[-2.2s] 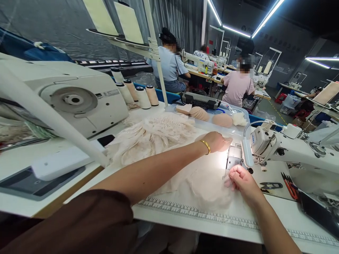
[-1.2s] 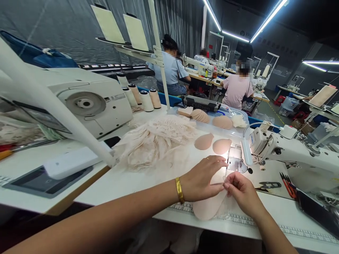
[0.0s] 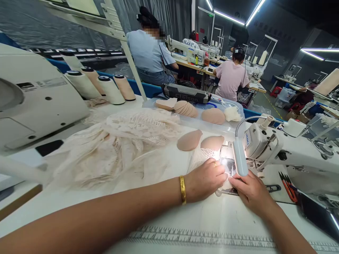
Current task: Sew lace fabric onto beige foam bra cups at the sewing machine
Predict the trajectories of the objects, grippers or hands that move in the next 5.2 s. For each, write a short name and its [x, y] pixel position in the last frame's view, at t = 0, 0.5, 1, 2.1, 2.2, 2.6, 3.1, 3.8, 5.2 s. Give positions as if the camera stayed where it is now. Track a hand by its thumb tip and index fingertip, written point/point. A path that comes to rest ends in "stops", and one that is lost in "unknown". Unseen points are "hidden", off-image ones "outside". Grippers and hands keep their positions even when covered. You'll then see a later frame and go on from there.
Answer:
beige foam bra cup: hidden hidden hidden [216, 181] [214, 193] [214, 206] [219, 202] [223, 198] [234, 184]
sheer cream lace piece: [208, 164] [207, 163] [216, 158] [209, 176] [205, 187] [208, 197] [210, 194] [214, 192] [232, 206]
left hand: [219, 179]/[216, 184] [224, 181]/[221, 180] [227, 172]/[229, 172] [221, 224]/[224, 217] [215, 208]/[219, 211] [215, 214]/[222, 191] [210, 185]/[214, 178] [215, 182]/[222, 181] [212, 193]/[222, 200]
right hand: [239, 184]/[229, 183] [239, 183]/[229, 182] [240, 180]/[234, 180] [224, 187]/[230, 172] [220, 199]/[226, 180] [223, 210]/[222, 188] [224, 205]/[236, 177] [226, 201]/[238, 176] [245, 182]/[233, 179]

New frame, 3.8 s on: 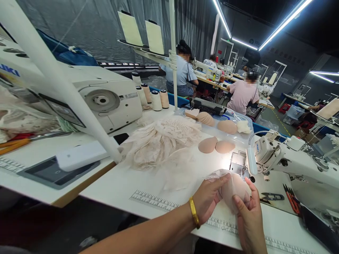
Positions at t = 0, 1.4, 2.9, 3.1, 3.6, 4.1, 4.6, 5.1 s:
beige foam bra cup: [235, 191] [243, 183] [239, 173] [240, 172] [240, 173] [242, 180] [241, 180] [240, 176]
sheer cream lace piece: [228, 186] [241, 199] [240, 187] [240, 184] [240, 182] [241, 183] [240, 181] [239, 178]
left hand: [232, 174]/[235, 178] [224, 190]/[232, 197] [224, 177]/[231, 181] [229, 176]/[234, 179] [224, 176]/[236, 179] [227, 192]/[231, 182] [228, 177]/[237, 182] [229, 173]/[236, 179]
right hand: [237, 194]/[246, 179] [251, 186]/[241, 182] [258, 185]/[248, 179] [260, 181]/[251, 173] [256, 184]/[250, 176] [255, 183]/[248, 181] [251, 183]/[245, 181] [250, 181]/[245, 177]

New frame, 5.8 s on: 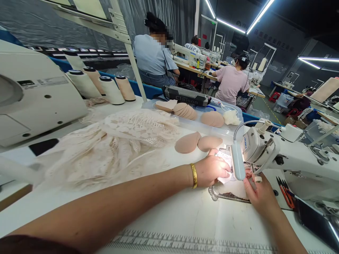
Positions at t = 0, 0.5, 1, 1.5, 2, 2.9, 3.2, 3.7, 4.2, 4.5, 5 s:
beige foam bra cup: [229, 179] [228, 177] [227, 171] [224, 162] [223, 154] stops
sheer cream lace piece: [227, 183] [226, 181] [226, 173] [224, 163] [222, 155] [224, 153] stops
sheer cream lace piece: hidden hidden hidden hidden hidden [156, 217] [168, 233] [179, 230] [182, 232] [180, 229] [197, 204]
left hand: [215, 177]/[222, 181] [214, 177]/[224, 180] [220, 181]/[219, 184] [223, 181]/[218, 185] [221, 186]/[220, 187] [163, 190]/[155, 193] [172, 209]/[172, 193] [181, 204]/[169, 197] [196, 211]/[194, 194] [195, 207]/[184, 201] [189, 145]/[189, 150]
right hand: [246, 178]/[243, 175] [246, 179]/[244, 178] [242, 184]/[238, 180] [238, 185]/[231, 184] [239, 184]/[233, 178] [190, 206]/[200, 176] [205, 203]/[203, 188] [206, 199]/[208, 203] [202, 201]/[203, 196] [203, 206]/[207, 209] [221, 179]/[223, 184]

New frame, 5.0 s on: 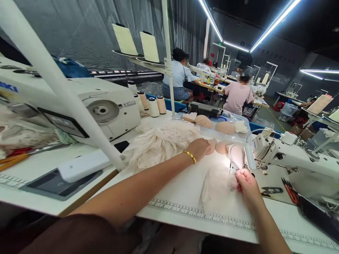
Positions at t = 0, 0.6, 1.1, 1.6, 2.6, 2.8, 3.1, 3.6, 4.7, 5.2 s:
beige foam bra cup: [210, 146] [222, 170] [220, 188] hidden hidden hidden hidden hidden [221, 176] [207, 174]
sheer cream lace piece: [218, 189] [218, 192] [220, 191] [217, 162] [218, 170] [217, 165] [220, 163] [222, 163] [214, 174] [200, 172]
left hand: [209, 147]/[208, 151] [225, 178]/[228, 165] [224, 188]/[224, 178] [223, 180]/[223, 182] [231, 181]/[231, 181] [234, 179]/[232, 180] [237, 175]/[234, 177] [238, 174]/[235, 176] [228, 193]/[230, 198] [206, 168]/[204, 158]
right hand: [236, 171]/[236, 177] [230, 183]/[233, 178] [240, 181]/[238, 181] [238, 184]/[230, 182] [245, 185]/[237, 182] [244, 183]/[237, 179] [245, 180]/[240, 177] [246, 179]/[241, 177] [231, 180]/[235, 170] [232, 166]/[231, 159]

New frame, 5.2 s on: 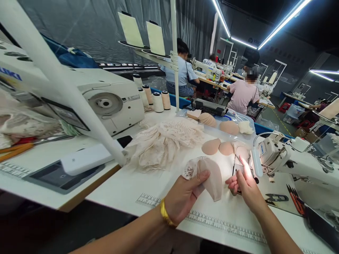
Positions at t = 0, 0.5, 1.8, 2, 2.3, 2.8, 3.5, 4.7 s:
beige foam bra cup: [211, 178] [222, 195] [242, 184] [241, 182] [239, 181] [239, 182] [245, 183] [245, 181]
sheer cream lace piece: [203, 174] [218, 195] [240, 194] [239, 194] [244, 206] [245, 205] [246, 200] [246, 196]
right hand: [237, 170]/[235, 161] [228, 199]/[239, 176] [253, 182]/[245, 184] [248, 191]/[244, 185] [262, 210]/[257, 214] [256, 204]/[259, 210] [252, 186]/[245, 182] [253, 185]/[248, 184]

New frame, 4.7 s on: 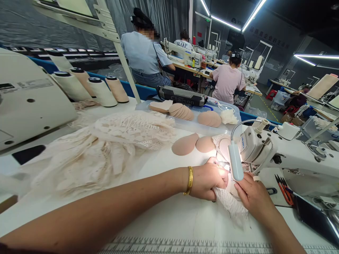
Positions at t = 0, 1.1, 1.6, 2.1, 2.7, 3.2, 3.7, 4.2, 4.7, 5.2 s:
beige foam bra cup: [229, 182] [225, 172] [229, 174] [230, 175] [227, 185] [228, 179] [228, 178] [228, 178] [226, 174] [224, 168]
sheer cream lace piece: [230, 201] [227, 190] [232, 184] [230, 181] [226, 189] [226, 184] [226, 183] [226, 183] [225, 177] [223, 175]
left hand: [217, 196]/[213, 196] [213, 178]/[214, 184] [225, 173]/[223, 180] [222, 186]/[224, 181] [213, 189]/[218, 187] unknown
right hand: [239, 185]/[233, 184] [239, 194]/[229, 195] [245, 181]/[239, 176] [244, 183]/[239, 173] [243, 185]/[234, 181] [243, 182]/[231, 173] [245, 180]/[240, 174] [246, 178]/[242, 172] [241, 189]/[234, 191] [239, 185]/[232, 187]

